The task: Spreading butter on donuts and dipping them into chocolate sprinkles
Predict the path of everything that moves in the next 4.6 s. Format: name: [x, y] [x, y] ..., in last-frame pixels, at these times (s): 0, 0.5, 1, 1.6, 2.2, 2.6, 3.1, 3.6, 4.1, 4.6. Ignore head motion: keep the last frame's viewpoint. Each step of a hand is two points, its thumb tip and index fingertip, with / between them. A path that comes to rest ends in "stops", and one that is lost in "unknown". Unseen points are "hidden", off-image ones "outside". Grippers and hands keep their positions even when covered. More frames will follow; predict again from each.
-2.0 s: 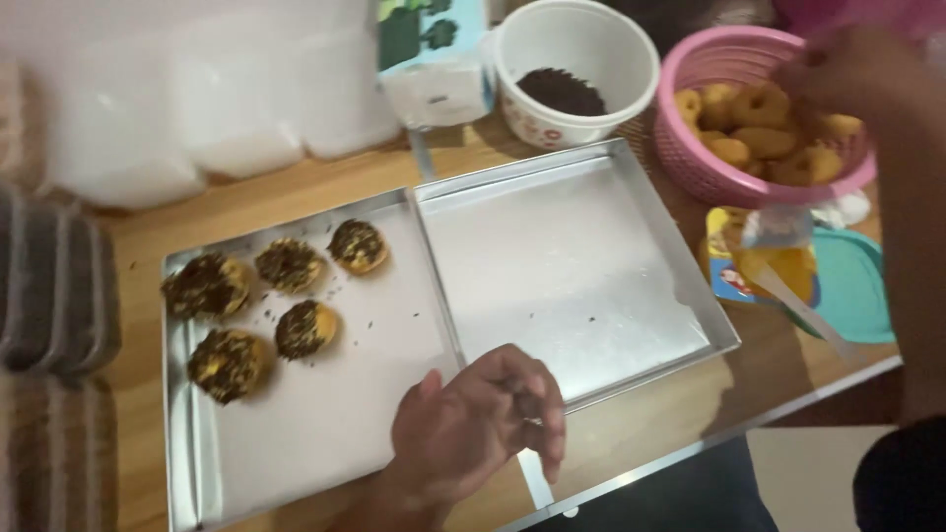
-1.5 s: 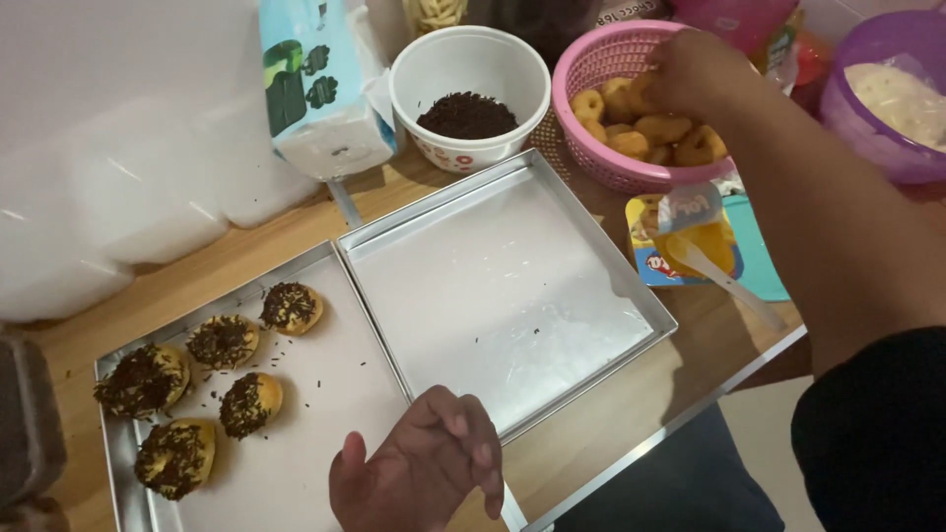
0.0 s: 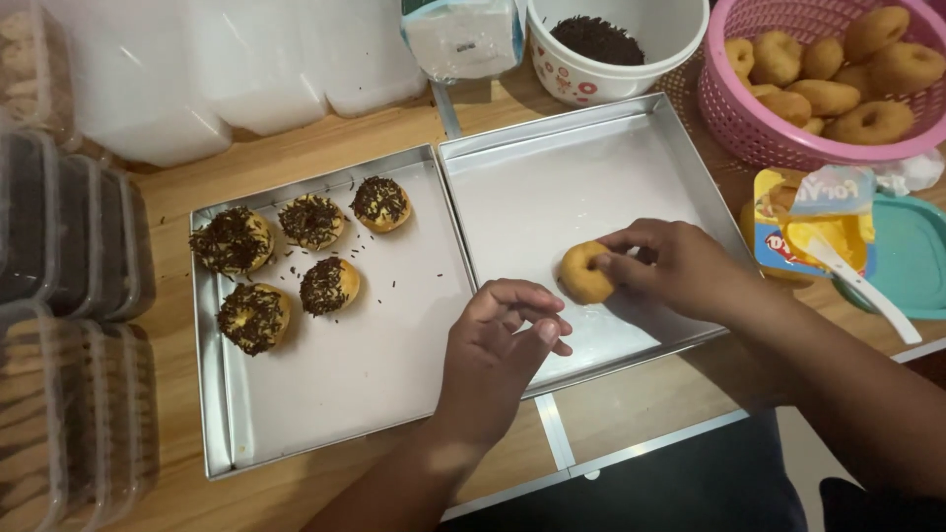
plain ring donut: [587, 272] [587, 275] [592, 298] [599, 307] [600, 307] [584, 312] [568, 309] [558, 302] stops
white plastic spoon: [860, 285] [860, 285] [860, 285] [860, 285] [860, 285] [860, 285] [860, 285] [860, 285] [879, 265] [861, 260]
left hand: [554, 323]/[551, 308] [541, 312]/[539, 305] [542, 313]/[541, 306] [536, 309]/[535, 302] [547, 302]/[567, 265] [548, 300]/[569, 267] [532, 291]/[552, 262] [526, 296]/[538, 257] stops
right hand: [602, 260]/[594, 252] [597, 316]/[576, 240] [602, 262]/[613, 296] [616, 327]/[604, 275] [612, 349]/[584, 274] [594, 357]/[562, 280] [830, 219]/[825, 177] [826, 329]/[867, 264] [879, 287]/[866, 259] [863, 280]/[848, 260]

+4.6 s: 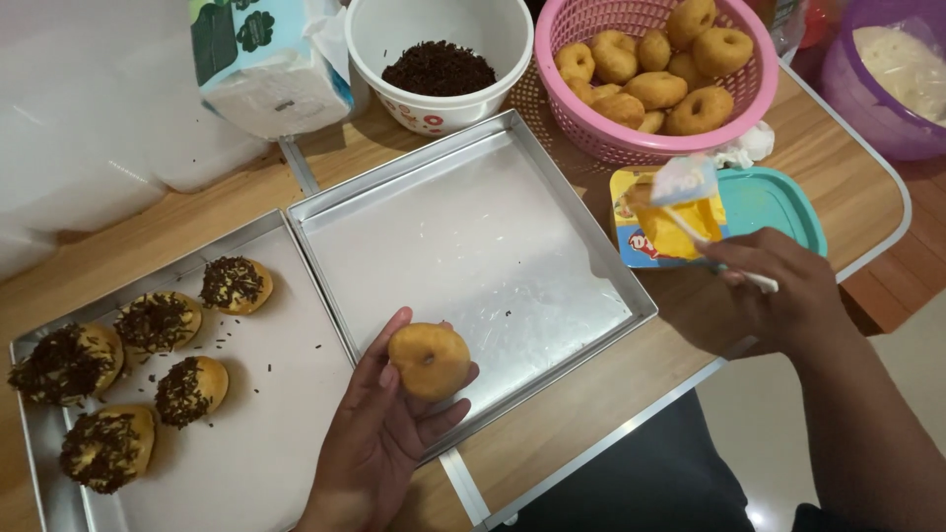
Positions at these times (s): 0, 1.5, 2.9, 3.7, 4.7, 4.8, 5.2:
plain ring donut: [429, 361] [431, 359] [366, 334] [361, 344] [356, 338] [357, 340] [365, 338]
white plastic spoon: [712, 248] [745, 271] [442, 267] [432, 310] [511, 190] [504, 190] [499, 223]
left hand: [391, 368]/[406, 313] [393, 366]/[408, 312] [331, 386]/[353, 292] [319, 395]/[364, 296] [333, 393]/[337, 303] [336, 394]/[338, 308] [353, 388]/[345, 314]
right hand: [723, 264]/[704, 249] [754, 273]/[717, 259] [492, 280]/[466, 219] [492, 323]/[470, 306] [567, 208]/[567, 175] [585, 145]/[577, 140] [572, 212]/[558, 186]

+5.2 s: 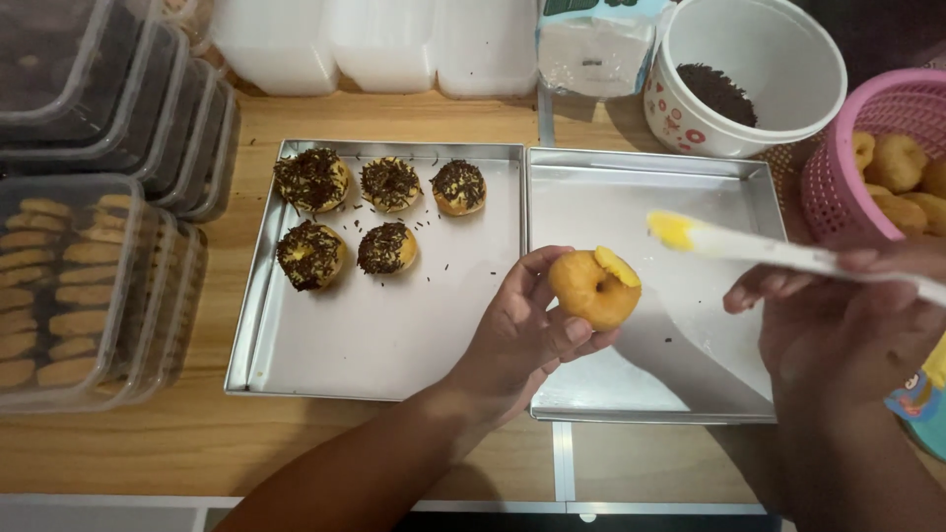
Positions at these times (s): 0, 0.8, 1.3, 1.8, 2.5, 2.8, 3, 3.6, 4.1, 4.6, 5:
plain ring donut: [594, 288] [613, 300] [609, 297] [604, 298] [604, 289] [596, 284] [605, 295] [602, 300] [579, 282] [590, 278] [593, 279]
white plastic spoon: [791, 256] [733, 361] [764, 343] [759, 348] [728, 309] [762, 286] [771, 264] [749, 298] [710, 300] [732, 292] [739, 282]
left hand: [581, 322]/[570, 260] [604, 333]/[592, 263] [601, 329]/[586, 263] [602, 330]/[582, 268] [586, 309]/[588, 256] [580, 302]/[577, 254] [602, 322]/[594, 268] [606, 329]/[594, 277] [557, 301]/[582, 273] [574, 302]/[583, 259] [585, 311]/[581, 250]
right hand: [896, 281]/[866, 252] [803, 329]/[745, 325] [888, 349]/[801, 362] [688, 353]/[697, 352] [808, 344]/[756, 313] [840, 322]/[795, 311] [868, 283]/[835, 277] [811, 291]/[796, 296] [781, 301]/[766, 296] [796, 277]/[778, 286] [800, 257]/[789, 279]

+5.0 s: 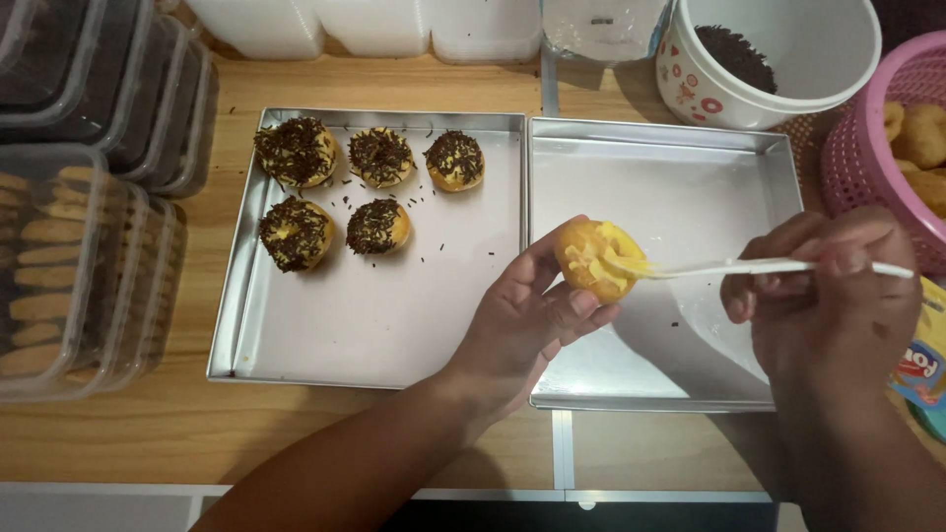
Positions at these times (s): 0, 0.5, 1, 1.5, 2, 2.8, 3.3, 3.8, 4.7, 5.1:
plain ring donut: [599, 262] [593, 256] [594, 252] [598, 260] [606, 269] [610, 274] [610, 279] [610, 300] [609, 316] [604, 315]
white plastic spoon: [761, 266] [779, 265] [798, 243] [799, 238] [793, 265] [790, 265] [777, 272] [781, 285] [782, 264] [782, 278]
left hand: [589, 297]/[586, 229] [587, 290]/[581, 227] [572, 279]/[586, 237] [562, 271]/[597, 242] [570, 277]/[596, 230] [584, 287]/[596, 237] [578, 287]/[601, 242] [575, 304]/[620, 255] [569, 306]/[636, 278] [561, 297]/[630, 282]
right hand: [833, 240]/[816, 263] [857, 252]/[836, 266] [913, 249]/[882, 239] [903, 240]/[915, 188] [922, 256]/[873, 236] [917, 250]/[862, 250] [903, 264]/[861, 258] [899, 280]/[857, 276] [888, 233]/[844, 245] [891, 231]/[840, 255]

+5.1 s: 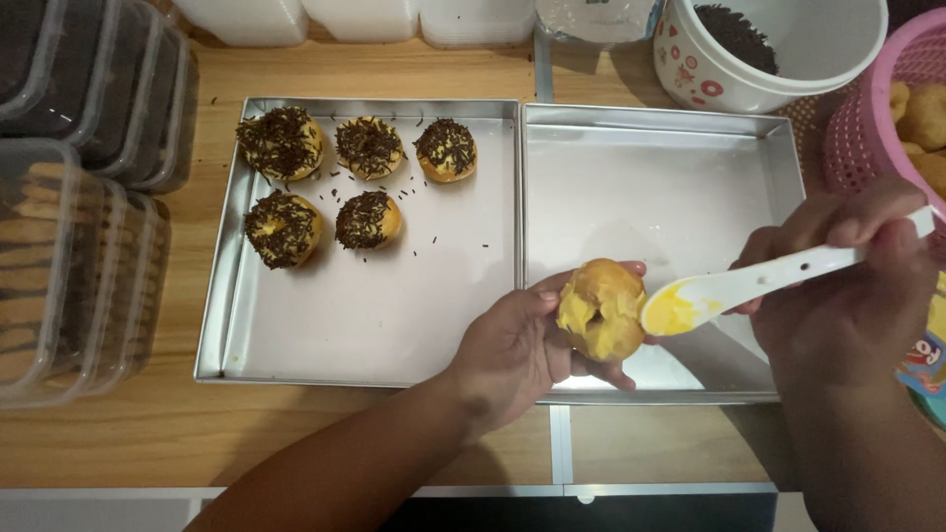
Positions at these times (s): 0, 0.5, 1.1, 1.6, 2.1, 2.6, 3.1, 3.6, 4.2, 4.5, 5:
plain ring donut: [603, 309] [621, 322] [566, 240] [546, 230] [522, 207] [564, 224] [554, 226] [589, 251] [605, 259] [625, 280] [624, 285]
white plastic spoon: [788, 269] [789, 240] [691, 253] [617, 267] [627, 264] [691, 237] [711, 225] [787, 264] [782, 283] [774, 287] [777, 279]
left hand: [558, 291]/[630, 274] [580, 308]/[644, 290] [532, 266]/[555, 213] [530, 261]/[537, 207] [495, 233]/[521, 191] [533, 260]/[534, 200] [517, 252]/[537, 180] [552, 278]/[576, 201] [588, 299]/[574, 223] [596, 304]/[610, 230] [616, 323]/[617, 247]
right hand: [904, 219]/[849, 244] [924, 228]/[858, 232] [724, 304]/[721, 258] [655, 295]/[634, 268] [667, 309]/[651, 280] [745, 258]/[720, 218] [757, 239]/[722, 215] [910, 229]/[874, 233] [907, 286]/[874, 277] [896, 279]/[849, 269] [911, 267]/[869, 264]

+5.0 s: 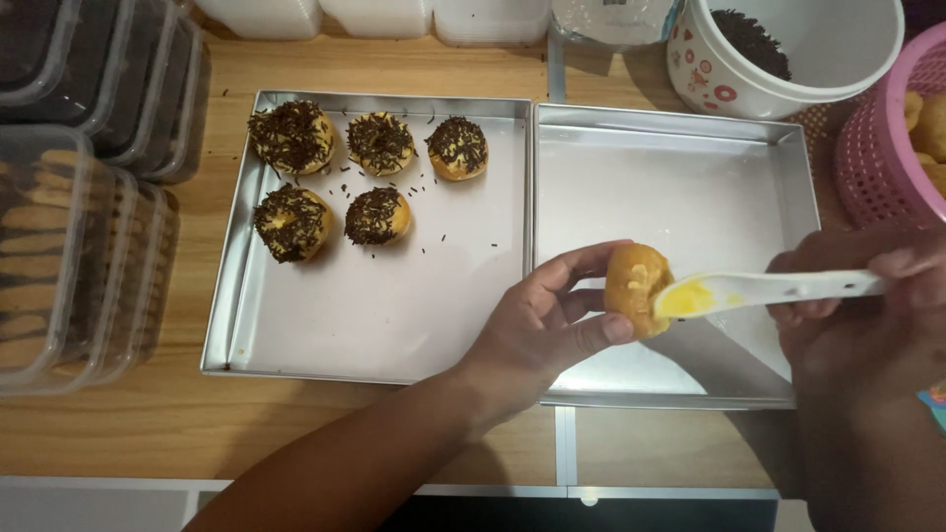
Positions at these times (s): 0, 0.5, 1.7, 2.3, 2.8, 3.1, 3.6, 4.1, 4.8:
plain ring donut: [637, 288] [629, 272] [627, 277] [628, 275] [615, 283] [607, 285] [605, 308] [596, 307] [607, 270]
white plastic spoon: [791, 287] [812, 281] [783, 255] [765, 313] [785, 295] [796, 274] [782, 307] [784, 311] [779, 294]
left hand: [629, 326]/[629, 250] [615, 312]/[611, 236] [623, 322]/[600, 244] [606, 294]/[616, 242] [568, 271]/[624, 268] [563, 262]/[626, 262] [564, 287]/[616, 273] [557, 276]/[630, 277] [572, 284]/[596, 235]
right hand: [929, 277]/[884, 273] [903, 263]/[880, 292] [860, 194]/[814, 236] [831, 314]/[730, 300] outside/[848, 347] [923, 298]/[877, 300] [823, 316]/[734, 290] [915, 331]/[835, 329] [905, 303]/[825, 300]

